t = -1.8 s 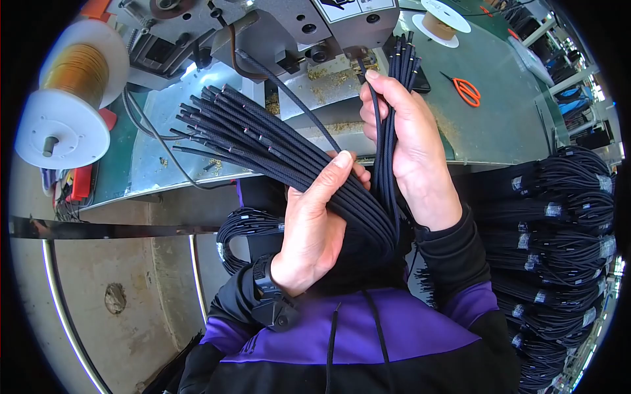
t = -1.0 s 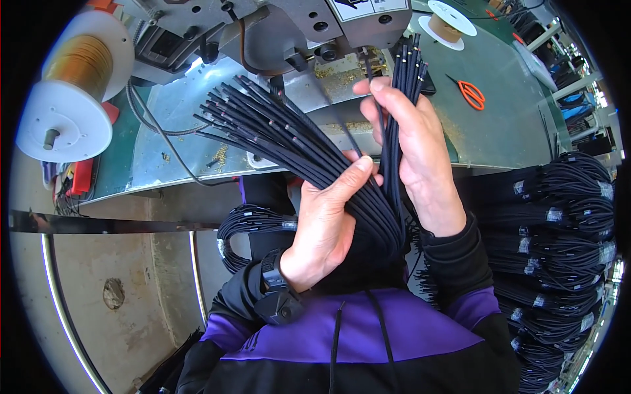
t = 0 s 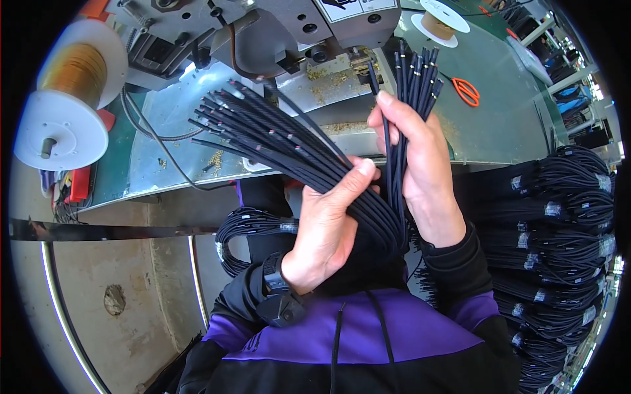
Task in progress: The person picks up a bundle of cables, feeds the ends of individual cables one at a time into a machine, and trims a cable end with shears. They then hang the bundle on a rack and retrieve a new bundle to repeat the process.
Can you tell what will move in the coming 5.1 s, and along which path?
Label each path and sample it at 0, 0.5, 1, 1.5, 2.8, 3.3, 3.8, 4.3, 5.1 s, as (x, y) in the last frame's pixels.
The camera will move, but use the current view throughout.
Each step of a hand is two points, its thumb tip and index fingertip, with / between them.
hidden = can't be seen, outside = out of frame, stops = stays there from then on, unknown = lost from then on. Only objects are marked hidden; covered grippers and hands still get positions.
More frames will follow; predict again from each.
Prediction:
bundle of black cords: (373, 215) (370, 214) (367, 210) (381, 226) (361, 218) (355, 210) (354, 212) (376, 225) (381, 227)
left hand: (365, 166)/(364, 160) (362, 166)/(361, 158) (346, 158)/(347, 153) (379, 184)/(377, 180) (343, 165)/(338, 161) (319, 153)/(315, 153) (296, 147)/(302, 145) (371, 176)/(372, 175) (375, 184)/(372, 179)
right hand: (381, 96)/(370, 115) (367, 89)/(361, 112) (374, 72)/(364, 96) (390, 105)/(380, 126) (383, 101)/(377, 120) (377, 82)/(372, 105) (367, 71)/(363, 91) (375, 108)/(366, 128) (389, 101)/(382, 123)

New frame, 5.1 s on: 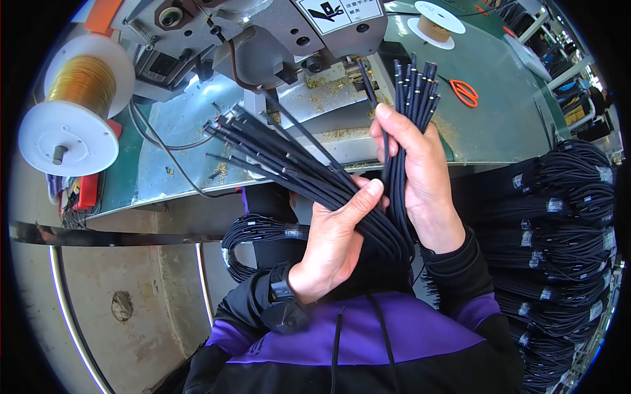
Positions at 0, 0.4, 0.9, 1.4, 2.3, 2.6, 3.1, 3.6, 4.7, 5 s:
bundle of black cords: (380, 229) (372, 217) (377, 229) (360, 229) (344, 235) (323, 247) (309, 261) (314, 226) (348, 210) (356, 209)
left hand: (373, 187)/(371, 182) (357, 169)/(357, 163) (358, 177)/(368, 182) (300, 166)/(323, 185) (251, 163)/(263, 178) (291, 216)/(291, 164) (288, 265)/(286, 237) (274, 189)/(288, 168) (312, 162)/(323, 163) (336, 169)/(344, 170)
right hand: (383, 106)/(377, 127) (372, 83)/(360, 98) (388, 109)/(382, 133) (378, 84)/(379, 105) (402, 267)/(407, 231) (313, 285)/(301, 250) (316, 290)/(303, 264) (332, 284)/(335, 269) (360, 77)/(354, 103) (370, 111)/(352, 131)

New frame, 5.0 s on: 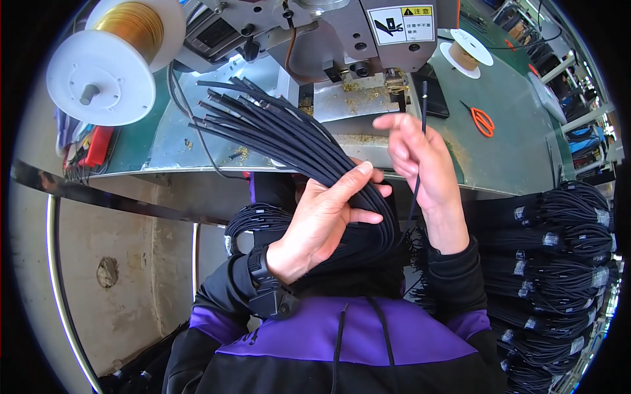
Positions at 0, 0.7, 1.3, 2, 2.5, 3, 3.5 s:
bundle of black cords: (375, 207) (349, 230) (349, 226) (385, 214) (378, 207) (379, 200) (385, 203)
left hand: (364, 166)/(369, 169) (314, 166)/(327, 161) (300, 165)/(320, 168) (348, 149)/(363, 148) (339, 143)/(348, 141) (363, 147)/(364, 140) (364, 149)/(363, 137)
right hand: (402, 120)/(381, 135) (357, 278)/(350, 237) (364, 298)/(360, 274) (363, 165)/(364, 145) (424, 106)/(416, 139) (397, 97)/(383, 120) (405, 94)/(392, 116)

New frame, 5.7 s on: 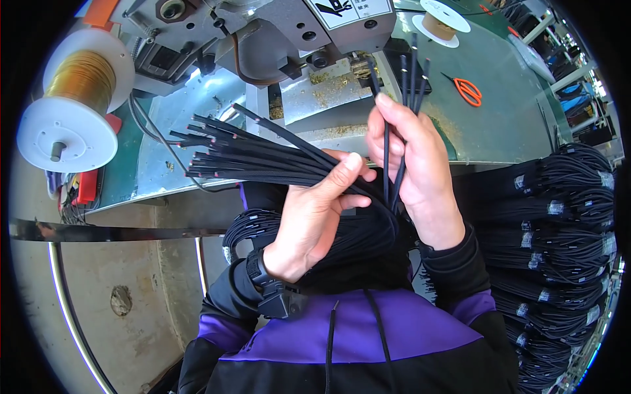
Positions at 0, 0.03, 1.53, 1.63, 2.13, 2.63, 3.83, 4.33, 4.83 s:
left hand: (357, 163)/(359, 157) (352, 161)/(355, 155) (334, 145)/(338, 139) (342, 151)/(347, 147) (338, 151)/(348, 150) (361, 166)/(365, 166) (329, 155)/(336, 147) (373, 178)/(364, 175) (338, 156)/(337, 148)
right hand: (386, 102)/(366, 126) (382, 95)/(363, 120) (369, 70)/(358, 93) (368, 78)/(359, 103) (371, 75)/(359, 101) (379, 102)/(367, 125) (374, 76)/(359, 96) (356, 118)/(347, 132) (376, 79)/(361, 100)

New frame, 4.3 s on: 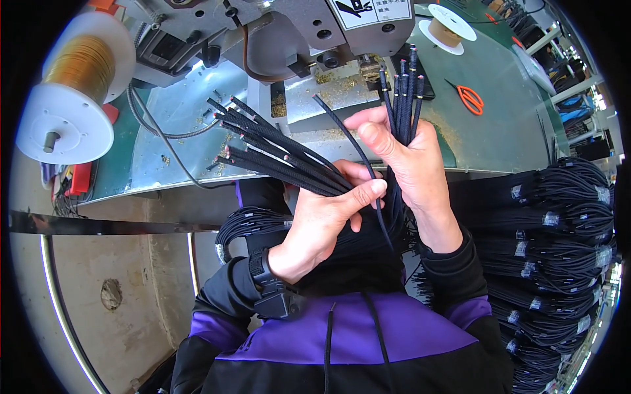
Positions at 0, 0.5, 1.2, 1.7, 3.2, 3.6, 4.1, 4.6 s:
left hand: (375, 182)/(366, 178) (342, 159)/(342, 150) (359, 174)/(356, 171) (336, 160)/(336, 158) (372, 183)/(380, 184) (333, 173)/(347, 165) (369, 172)/(365, 172) (325, 160)/(329, 162)
right hand: (363, 121)/(352, 134) (385, 83)/(368, 103) (371, 127)/(365, 149) (397, 109)/(387, 145) (389, 109)/(374, 128) (389, 86)/(375, 111) (383, 119)/(368, 145) (388, 95)/(386, 132)

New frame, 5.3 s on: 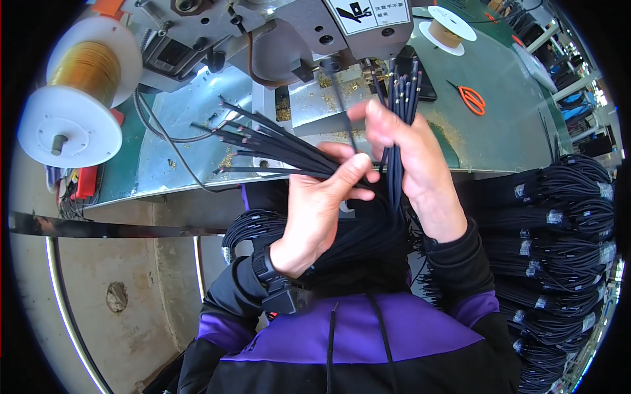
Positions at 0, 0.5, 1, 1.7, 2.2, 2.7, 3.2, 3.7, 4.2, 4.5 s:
left hand: (352, 157)/(359, 158) (334, 158)/(346, 155) (371, 176)/(374, 173) (376, 162)/(371, 170) (343, 152)/(350, 152) (347, 159)/(360, 156) (367, 166)/(373, 172) (359, 159)/(363, 156) (344, 150)/(356, 146) (369, 168)/(377, 172)
right hand: (372, 106)/(363, 131) (384, 84)/(370, 105) (381, 124)/(370, 144) (384, 117)/(374, 141) (382, 84)/(368, 102) (397, 96)/(385, 113) (389, 110)/(377, 126) (384, 102)/(372, 117) (386, 83)/(375, 100) (389, 113)/(375, 130)

